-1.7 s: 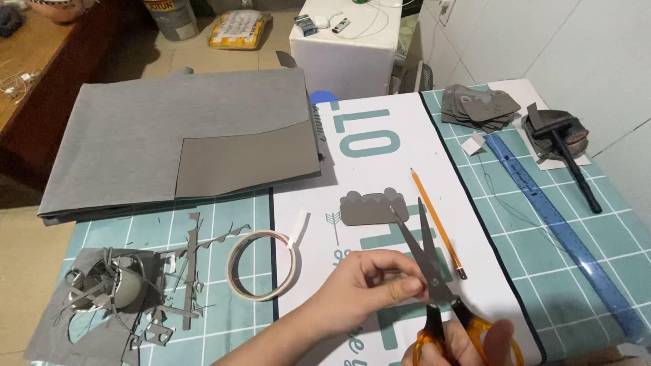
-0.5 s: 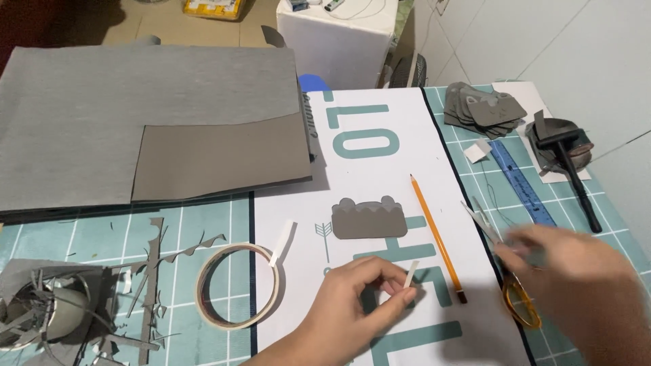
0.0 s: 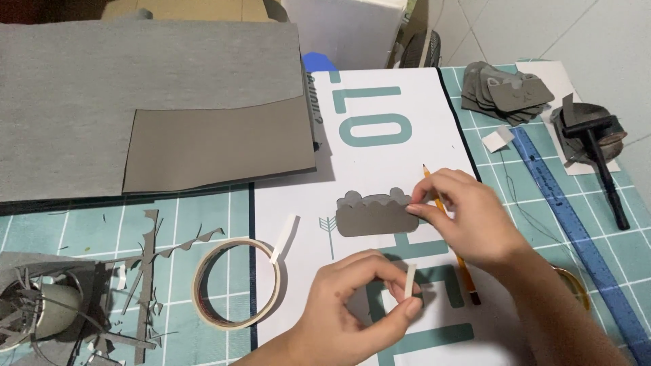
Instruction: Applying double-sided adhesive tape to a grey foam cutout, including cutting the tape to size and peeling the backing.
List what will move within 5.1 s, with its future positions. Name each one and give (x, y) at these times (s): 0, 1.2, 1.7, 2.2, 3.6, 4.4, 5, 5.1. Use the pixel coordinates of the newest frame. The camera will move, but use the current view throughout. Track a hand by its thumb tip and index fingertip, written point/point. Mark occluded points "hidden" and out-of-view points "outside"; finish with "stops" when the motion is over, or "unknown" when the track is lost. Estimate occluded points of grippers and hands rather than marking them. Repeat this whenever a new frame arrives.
grey wavy-edged foam cutout: (376, 219) (383, 303) stops
white tape strip with backing: (410, 283) (442, 343) (437, 334) (425, 330) (407, 237) (416, 231) (393, 227) (395, 233)
left hand: (418, 300)/(413, 294) outside/(388, 364) (429, 308)/(429, 345) (431, 329)/(420, 339) (379, 243)/(395, 269) (385, 246)/(387, 252) (370, 229)/(364, 245) (365, 228)/(361, 237)
right hand: (413, 207)/(417, 206) (460, 315)/(459, 312) outside/(447, 350) (457, 324)/(456, 306) (457, 250)/(426, 231) (459, 250)/(435, 227) (473, 202)/(467, 200) (443, 201)/(439, 195)

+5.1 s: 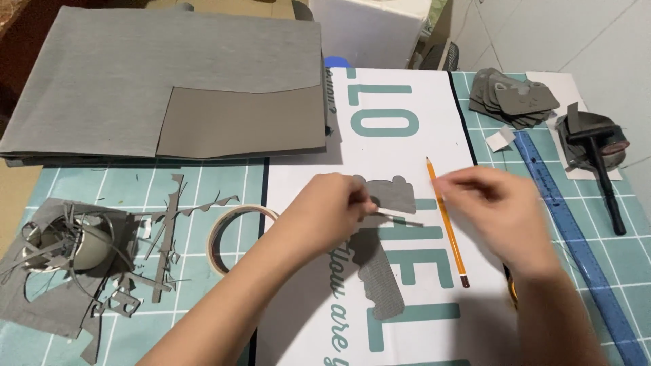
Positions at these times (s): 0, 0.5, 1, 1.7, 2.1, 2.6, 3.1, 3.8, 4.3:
white tape strip with backing: (395, 212) (392, 205) (388, 212) (384, 213) stops
left hand: (367, 206)/(363, 215) (366, 196)/(361, 201) (362, 201)/(359, 208) (364, 207)/(355, 216) (365, 208)/(355, 216) (363, 208)/(351, 216) (362, 211)/(350, 218) (365, 208)/(340, 207) (360, 209)/(341, 200)
right hand: (441, 187)/(439, 182) (406, 194)/(402, 193) (410, 204)/(405, 199) (398, 211)/(401, 204) (395, 212)/(399, 204) (395, 213)/(401, 204) (394, 212)/(401, 203) (398, 217)/(404, 203) (396, 205)/(405, 176)

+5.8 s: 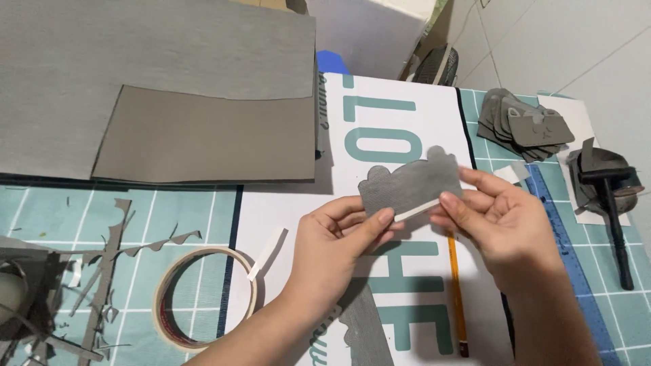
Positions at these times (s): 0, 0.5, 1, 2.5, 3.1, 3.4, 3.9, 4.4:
grey bear-eared foam cutout: (410, 187) (391, 184) (402, 187) (407, 185) (383, 197) (411, 217) (428, 242) (428, 242)
white tape strip with backing: (417, 209) (401, 200) hidden (419, 206) (505, 192) (472, 194) (431, 249) (423, 258)
left hand: (391, 215)/(391, 206) (386, 210)/(362, 233) (391, 219)/(383, 225) (387, 212)/(377, 222) (363, 203)/(359, 193) (360, 217)/(360, 195) (402, 232)/(394, 231) (402, 257)/(401, 257)
right hand: (445, 205)/(457, 169) (401, 223)/(398, 223) (404, 224)/(403, 219) (412, 231)/(411, 233) (491, 202)/(493, 201) (469, 207)/(464, 207) (431, 252)/(427, 255) (420, 240)/(414, 243)

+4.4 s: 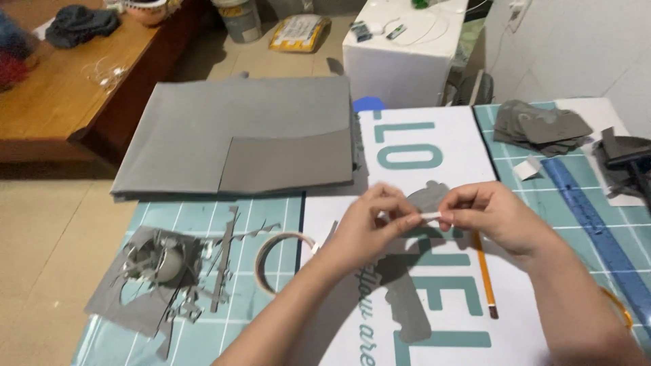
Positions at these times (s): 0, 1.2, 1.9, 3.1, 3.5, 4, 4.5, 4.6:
orange-handled scissors: (612, 303) (612, 303) (612, 303) (612, 303) (612, 303) (612, 303) (612, 303) (557, 275)
roll of double-sided tape: (284, 262) (284, 262) (284, 262) (313, 258) (337, 260) outside outside outside
white tape strip with backing: (430, 216) hidden (150, 256) stops
white tape strip: (324, 236) (324, 236) (332, 224) (334, 221) (334, 201) (355, 205) (399, 236) (395, 236)
left hand: (418, 219)/(419, 221) (218, 216)/(209, 211) (325, 232)/(318, 236) (332, 230)/(325, 241) (334, 211)/(330, 216) (348, 204)/(357, 223) (396, 232)/(402, 247) (394, 230)/(397, 247)
right hand: (441, 216)/(437, 220) (468, 165)/(460, 185) (462, 189)/(462, 200) (339, 263)/(348, 275) (370, 270)/(384, 277) outside (578, 279)/(601, 286) (578, 297)/(602, 291)

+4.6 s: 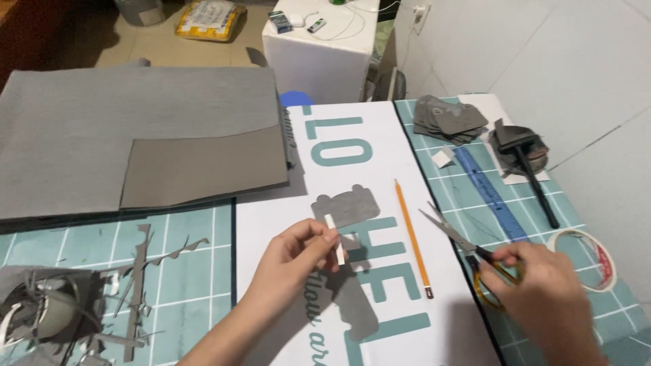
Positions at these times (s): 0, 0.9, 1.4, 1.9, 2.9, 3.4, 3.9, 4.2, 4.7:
orange-handled scissors: (472, 251) (463, 315) (431, 335) (427, 340) (459, 334) (461, 330) (463, 326) (496, 277) (470, 270)
white tape strip: (335, 239) (349, 250) (347, 285) (343, 294) (336, 272) (352, 284) (346, 263) (351, 250) (372, 279)
short white tape piece: hidden hidden hidden hidden (330, 244) (346, 233) (333, 213) (332, 205) (353, 221)
left hand: (333, 233)/(337, 250) (335, 260)/(365, 226) (325, 272)/(377, 258) (326, 273)/(376, 263) (330, 247)/(352, 246) (348, 270)/(354, 223) (346, 273)/(330, 191) (338, 252)/(325, 186) (352, 275)/(350, 204)
right hand: (487, 267)/(504, 259) (487, 354)/(476, 328) outside/(462, 362) outside (526, 350)/(521, 331) unknown

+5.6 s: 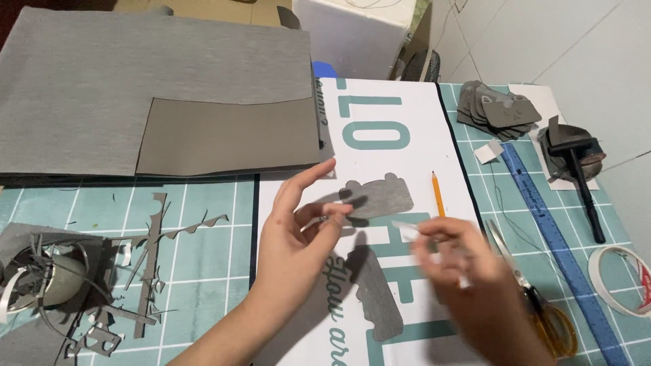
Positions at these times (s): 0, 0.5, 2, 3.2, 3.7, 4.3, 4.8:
grey wavy-edged foam cutout: (375, 295) (375, 280) (388, 268) (395, 266) (396, 269) (395, 254) (396, 256)
white tape strip: (407, 230) (389, 212) (406, 244) (415, 247) (409, 253) (400, 250) (400, 256)
short white tape piece: (323, 218) hidden (376, 212) (381, 215) (378, 214) (374, 211) (371, 211)
left hand: (337, 213)/(334, 167) (326, 211)/(326, 165) (380, 246)/(391, 250) (385, 249)/(395, 255) (384, 249)/(392, 255) (386, 255)/(389, 249) (391, 260)/(387, 252)
right hand: (421, 257)/(423, 230) (371, 292)/(392, 220) (422, 250)/(425, 245) (412, 252)/(430, 250) (404, 258)/(422, 299) (407, 257)/(414, 257) (400, 268)/(406, 263)

